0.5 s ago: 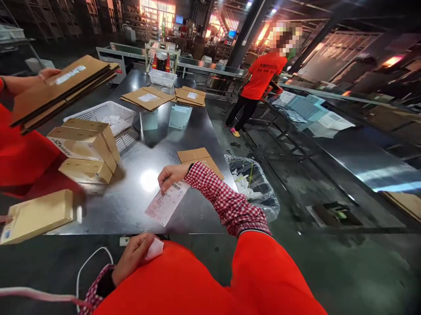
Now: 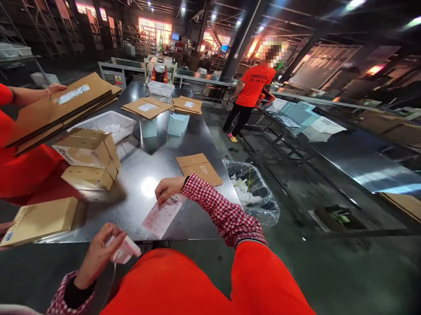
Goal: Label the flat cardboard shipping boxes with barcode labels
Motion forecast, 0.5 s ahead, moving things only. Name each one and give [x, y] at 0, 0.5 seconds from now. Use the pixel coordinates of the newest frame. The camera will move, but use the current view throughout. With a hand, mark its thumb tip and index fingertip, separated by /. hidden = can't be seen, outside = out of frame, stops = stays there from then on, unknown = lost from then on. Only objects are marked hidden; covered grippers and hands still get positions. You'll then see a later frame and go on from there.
white barcode label: [163, 214] [153, 230]
small white paper slip: [125, 249] [135, 240]
left hand: [126, 233]/[112, 244] [145, 229]/[144, 234]
right hand: [160, 204]/[161, 203] [146, 224]/[149, 222]

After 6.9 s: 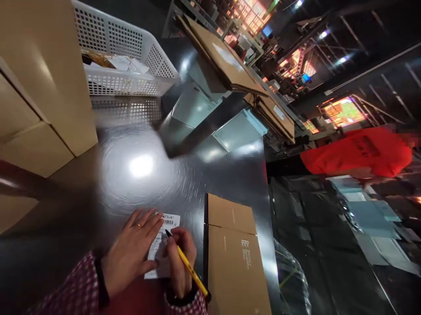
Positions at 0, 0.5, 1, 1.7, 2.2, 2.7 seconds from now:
right hand: [170, 237]/[171, 232] [172, 239]/[166, 244] [171, 237]/[165, 242] [172, 239]/[166, 245] [171, 239]/[166, 245] [173, 236]/[169, 242]

